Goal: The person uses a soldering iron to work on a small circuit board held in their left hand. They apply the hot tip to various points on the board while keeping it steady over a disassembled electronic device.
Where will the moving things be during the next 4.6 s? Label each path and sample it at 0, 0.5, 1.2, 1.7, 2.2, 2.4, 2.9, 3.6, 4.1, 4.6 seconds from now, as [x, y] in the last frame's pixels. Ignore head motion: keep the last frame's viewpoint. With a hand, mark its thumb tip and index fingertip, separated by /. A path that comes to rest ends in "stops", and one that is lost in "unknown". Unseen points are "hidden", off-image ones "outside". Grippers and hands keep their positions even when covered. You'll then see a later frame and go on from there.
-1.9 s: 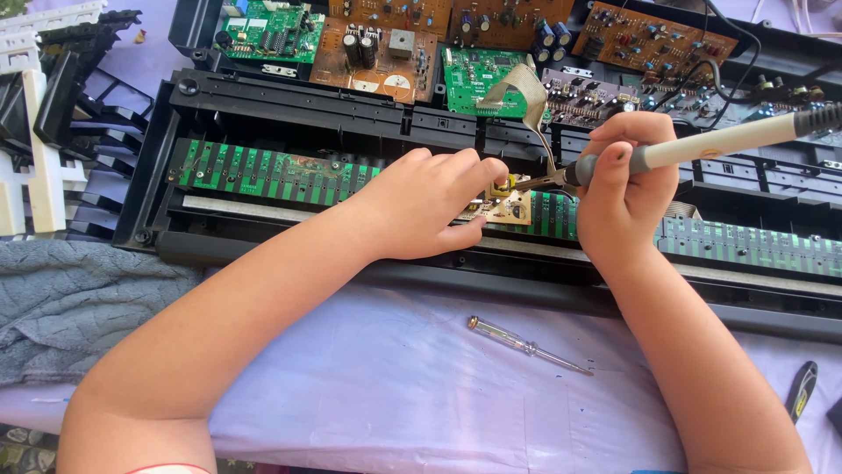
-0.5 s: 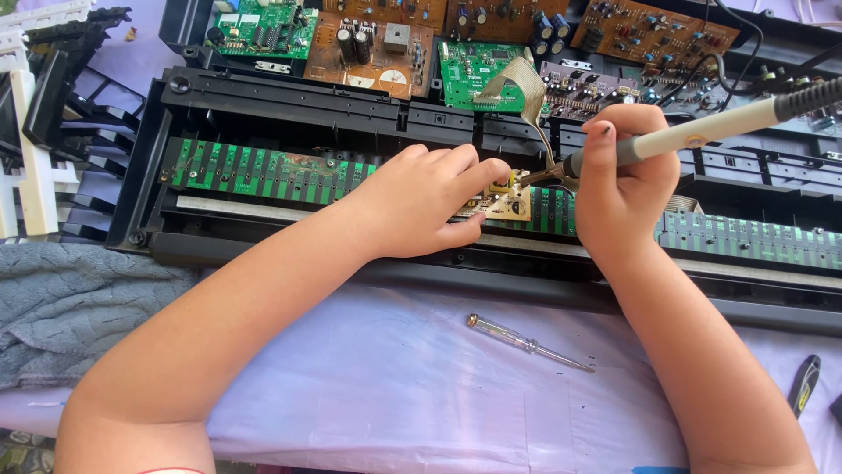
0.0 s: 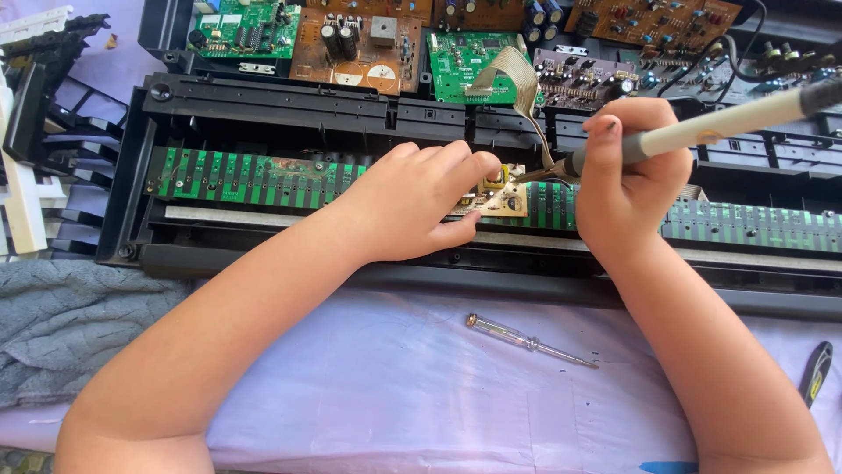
white and gray soldering iron: [679, 136] [651, 156] [659, 182] [651, 176] [659, 165] [638, 168] [636, 164] [646, 167] stops
left hand: [473, 217]/[491, 169] [489, 221]/[456, 167] [494, 226]/[472, 161] [493, 227]/[469, 163] [488, 222]/[476, 164] stops
right hand: [609, 117]/[588, 125] [577, 154]/[567, 137] [582, 175]/[573, 156] [575, 167]/[569, 150] [590, 166]/[566, 149] [573, 164]/[555, 145] [569, 155]/[551, 147] [571, 152]/[558, 140] stops

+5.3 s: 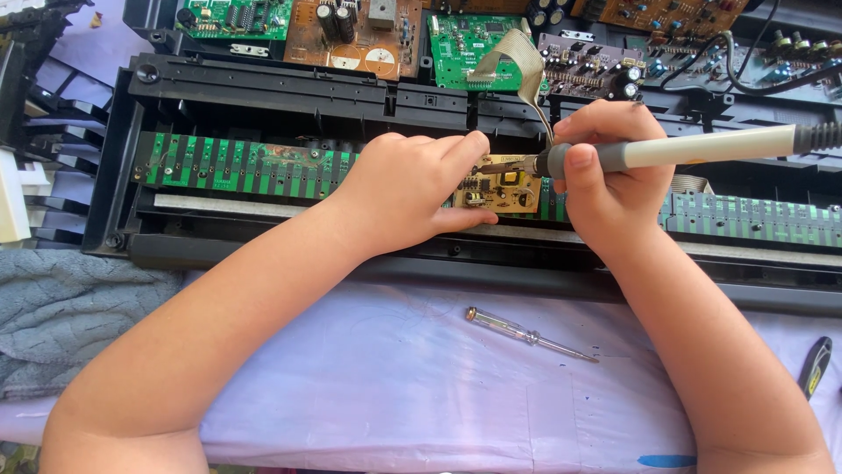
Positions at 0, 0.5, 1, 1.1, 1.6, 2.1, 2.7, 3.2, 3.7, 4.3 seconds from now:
white and gray soldering iron: [657, 153] [656, 155] [666, 154] [668, 153] [659, 147] [675, 130] [687, 127] [695, 137] [706, 119] [714, 113]
left hand: [487, 216]/[479, 150] [488, 219]/[478, 153] [490, 220]/[479, 152] [490, 219]/[479, 151] [495, 220]/[484, 134] [495, 220]/[487, 139] [495, 221]/[482, 144] [496, 221]/[476, 153] [495, 220]/[475, 158] [492, 219]/[491, 159]
right hand: [581, 144]/[562, 131] [581, 150]/[564, 132] [586, 137]/[568, 130] [589, 141]/[570, 133] [585, 143]/[574, 124] [602, 119]/[579, 113] [616, 107]/[594, 116] [625, 112]/[608, 120] [640, 102]/[616, 114] [659, 93]/[629, 110]

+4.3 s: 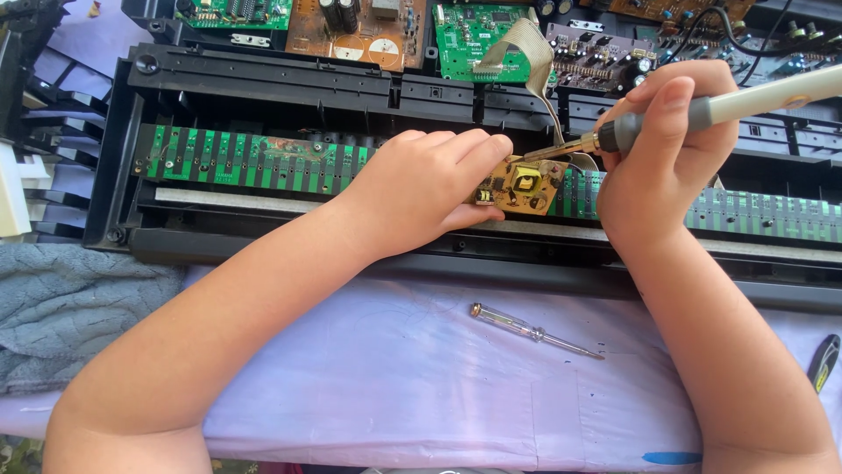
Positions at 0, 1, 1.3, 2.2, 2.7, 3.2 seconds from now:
white and gray soldering iron: [733, 105] [732, 98] [724, 97] [701, 113] [687, 118] [696, 105]
left hand: [499, 214]/[498, 153] [496, 214]/[503, 159] [496, 216]/[505, 157] [499, 217]/[480, 162] [500, 215]/[473, 161] [500, 218]/[468, 169]
right hand: [677, 85]/[642, 103] [672, 78]/[645, 100] [664, 80]/[637, 102] [625, 101]/[607, 104] [617, 104]/[605, 101] [631, 93]/[613, 97]

